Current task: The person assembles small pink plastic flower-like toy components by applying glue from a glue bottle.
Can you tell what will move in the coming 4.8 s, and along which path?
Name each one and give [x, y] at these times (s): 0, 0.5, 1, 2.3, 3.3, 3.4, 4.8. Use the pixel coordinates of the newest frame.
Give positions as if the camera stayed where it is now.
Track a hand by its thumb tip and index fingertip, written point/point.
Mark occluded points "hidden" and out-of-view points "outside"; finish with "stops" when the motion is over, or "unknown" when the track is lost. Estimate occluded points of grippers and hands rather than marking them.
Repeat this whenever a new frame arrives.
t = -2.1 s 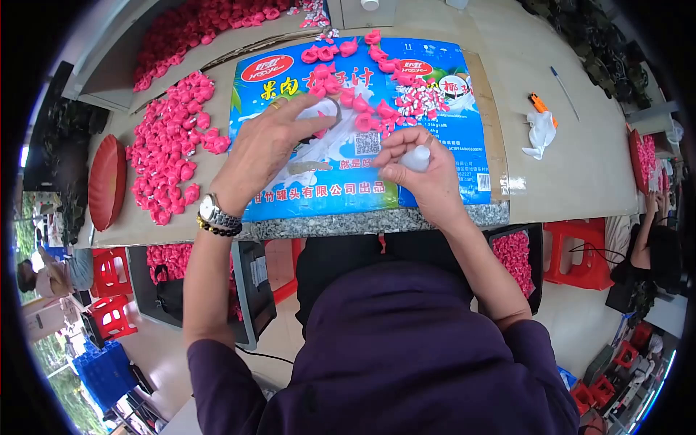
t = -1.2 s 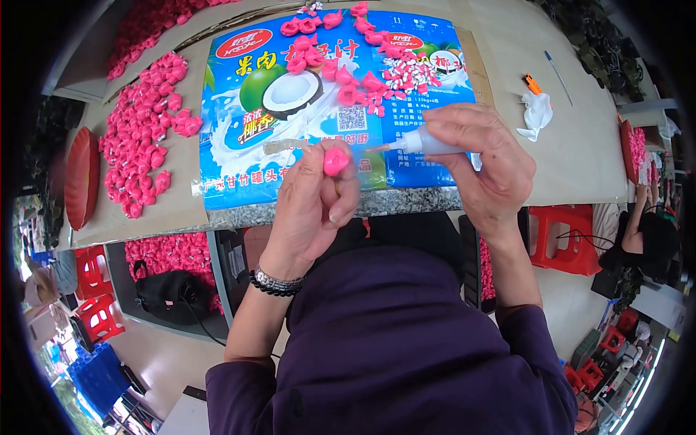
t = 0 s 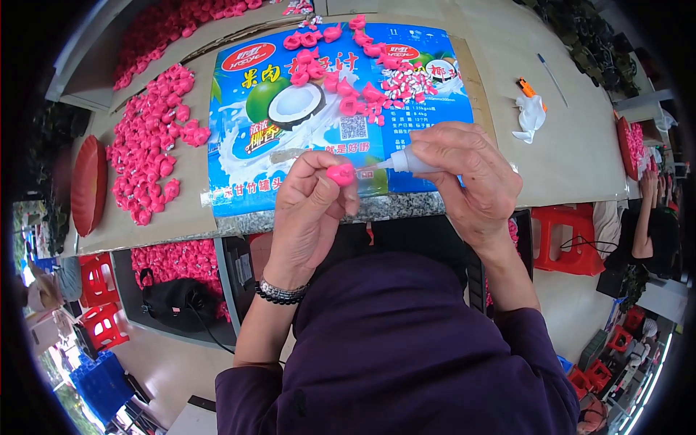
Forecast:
small white glue bottle: [415, 162] [414, 163] [412, 164] [387, 124] [404, 155] [404, 154] [386, 146]
pink plastic toy piece: [341, 174] [341, 174] [340, 172] [330, 172] [355, 187] [355, 187] [184, 113]
left hand: [328, 173]/[338, 163] [337, 178]/[334, 165] [340, 185]/[330, 167] [323, 180]/[322, 167] [353, 191]/[351, 175] [352, 191]/[351, 175] [188, 127]/[179, 111]

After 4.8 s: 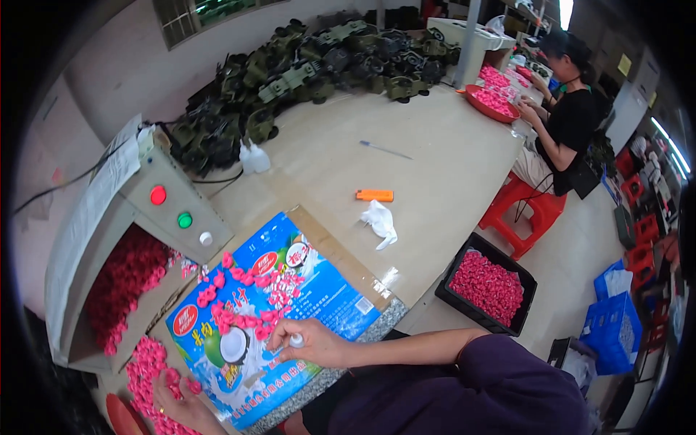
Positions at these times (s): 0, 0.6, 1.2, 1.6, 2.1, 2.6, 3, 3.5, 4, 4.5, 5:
small white glue bottle: [296, 340] [288, 344] [284, 344] [291, 333] [307, 317] [298, 348] [294, 357] [298, 355] [298, 351] [300, 354] [304, 318]
pink plastic toy piece: hidden [221, 326] [235, 369] [254, 365] [259, 358] [266, 380] [276, 381] [273, 380] [267, 377] stops
left hand: [181, 385]/[169, 378] [226, 341]/[218, 331] [218, 368]/[238, 368] [237, 365]/[255, 351] [249, 362]/[259, 352] [242, 377]/[273, 375] [249, 373]/[281, 376] [248, 376]/[279, 375] [264, 381]/[265, 370] [269, 384]/[263, 374] [271, 384]/[263, 376]
right hand: [277, 362]/[271, 348] [277, 362]/[276, 351] [275, 363]/[270, 349] [289, 354]/[277, 322] [309, 333]/[298, 309] [299, 359]/[291, 341] [295, 370]/[286, 351] [298, 369]/[291, 351] [299, 363]/[291, 346] [299, 366]/[293, 348] [303, 333]/[299, 306]

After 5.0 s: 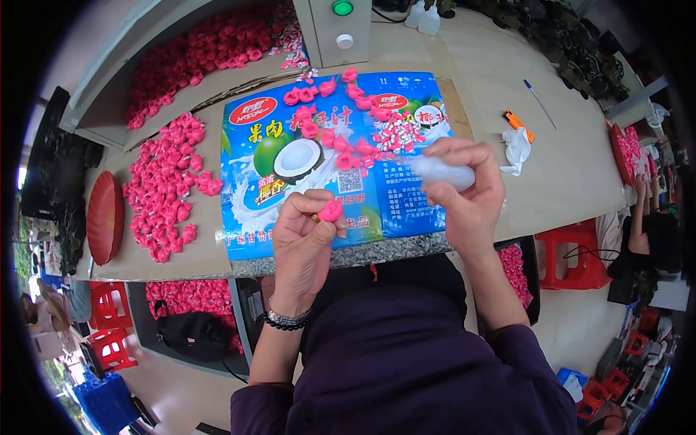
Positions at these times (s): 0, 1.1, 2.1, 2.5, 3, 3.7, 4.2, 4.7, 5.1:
small white glue bottle: [440, 172] [403, 166] [398, 198] [402, 200] [400, 203] [416, 193] [422, 189] [408, 207] [401, 215]
pink plastic toy piece: [331, 211] [343, 224] [358, 224] [359, 227] [353, 225] hidden hidden hidden hidden
pink plastic toy piece: hidden hidden hidden hidden hidden hidden [324, 173] [361, 206] [366, 209]
left hand: [334, 223]/[326, 209] [339, 233]/[339, 221] [355, 229]/[354, 214] [357, 232]/[356, 216] [353, 229]/[351, 217] [351, 178]/[336, 156] [337, 176]/[323, 170] [361, 210]/[367, 192] [361, 209]/[370, 197]
right hand: [427, 187]/[444, 156] [406, 164]/[404, 161] [367, 231]/[377, 214] [365, 231]/[379, 211] [361, 226]/[382, 207] [383, 202]/[392, 192] [389, 198]/[396, 187] [371, 212]/[382, 196] [377, 224]/[382, 199]

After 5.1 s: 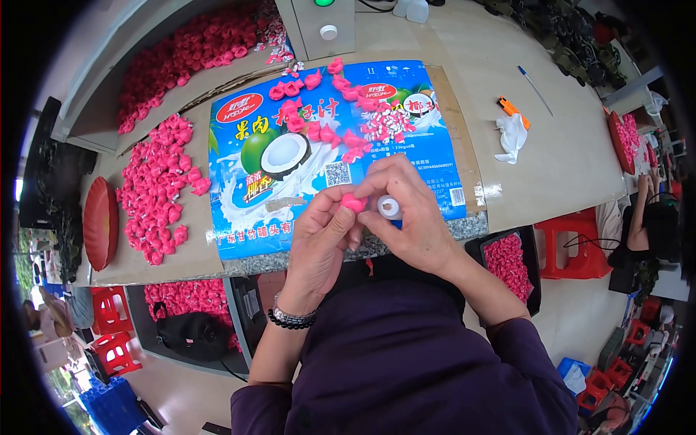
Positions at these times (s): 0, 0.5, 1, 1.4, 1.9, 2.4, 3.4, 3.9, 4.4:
small white glue bottle: [389, 208] [404, 197] [391, 207] [389, 209] [399, 201] [396, 205] [413, 150] [365, 159] [390, 201]
pink plastic toy piece: [353, 203] [329, 214] [326, 222] [326, 224] [328, 213] [326, 214] [323, 219] [320, 218] [334, 221]
left hand: [348, 204]/[358, 190] [305, 200]/[337, 211] [302, 201]/[331, 227] [301, 202]/[333, 224] [327, 222]/[328, 205] [327, 224]/[323, 205] [311, 220]/[319, 211] [309, 221]/[318, 214] [332, 225]/[331, 212]
right hand: [365, 218]/[369, 193] [403, 201]/[403, 177] [399, 208]/[392, 195] [399, 208]/[389, 197] [401, 204]/[400, 188] [402, 208]/[397, 192] [396, 153]/[403, 141] [367, 154]/[366, 151] [353, 217]/[358, 208]

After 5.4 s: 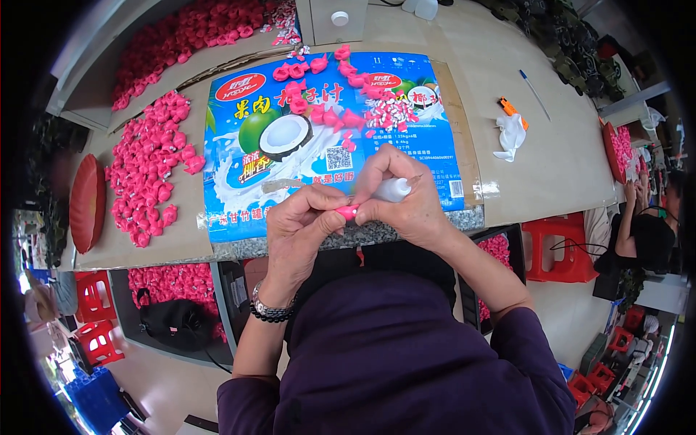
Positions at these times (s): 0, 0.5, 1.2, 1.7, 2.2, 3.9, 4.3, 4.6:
small white glue bottle: [393, 190] [372, 195] [415, 179] [428, 165] [441, 171] [404, 179] [383, 196] [381, 199]
pink plastic toy piece: [345, 212] [325, 213] hidden hidden hidden hidden hidden hidden
pink plastic toy piece: hidden hidden hidden hidden hidden [317, 202] [316, 214] [320, 217]
tiny pink and white insert: [355, 210] [337, 210] hidden hidden hidden hidden hidden hidden
left hand: [343, 214]/[341, 204] [321, 211]/[319, 204] [350, 128]/[341, 111] [351, 134]/[347, 115] [359, 118]/[359, 105] [294, 184]/[324, 199] [298, 184]/[321, 213] [301, 186]/[325, 213]
right hand: [348, 218]/[368, 189] [342, 211]/[345, 183] [382, 182]/[384, 172] [392, 163]/[397, 152] [404, 167]/[411, 158] [404, 190]/[399, 164] [387, 204]/[382, 188] [388, 204]/[380, 190]

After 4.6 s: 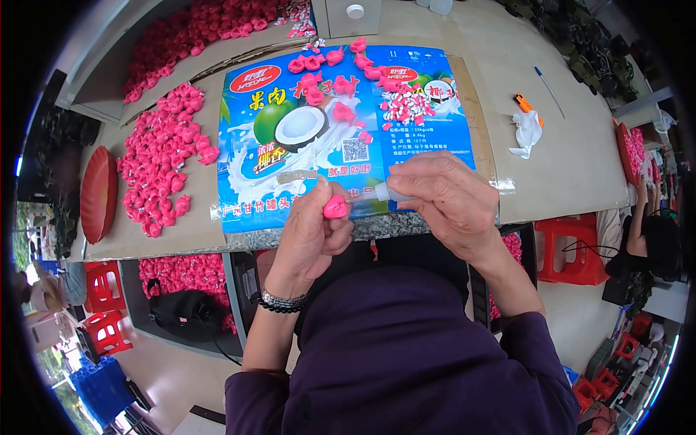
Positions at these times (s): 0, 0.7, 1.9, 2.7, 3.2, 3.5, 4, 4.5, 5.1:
small white glue bottle: [399, 191] [412, 185] [444, 144] [404, 138] [413, 191] [411, 191] [409, 175] [409, 176] [391, 177]
pink plastic toy piece: [336, 208] [340, 191] [328, 188] [335, 194] [353, 196] [356, 201] [366, 205] [367, 202] [346, 196]
left hand: [317, 177]/[341, 204] [331, 189]/[340, 183] [317, 191]/[325, 183] [321, 194]/[336, 187] [347, 199]/[352, 191] [355, 203]/[353, 191] [364, 207]/[365, 194] [364, 205]/[364, 191] [344, 200]/[341, 188]
right hand: [405, 197]/[398, 182] [414, 193]/[411, 173] [427, 158]/[432, 123] [394, 139]/[393, 133] [380, 194]/[382, 185] [377, 200]/[379, 192] [376, 210]/[387, 189] [372, 207]/[387, 180] [359, 197]/[372, 167]

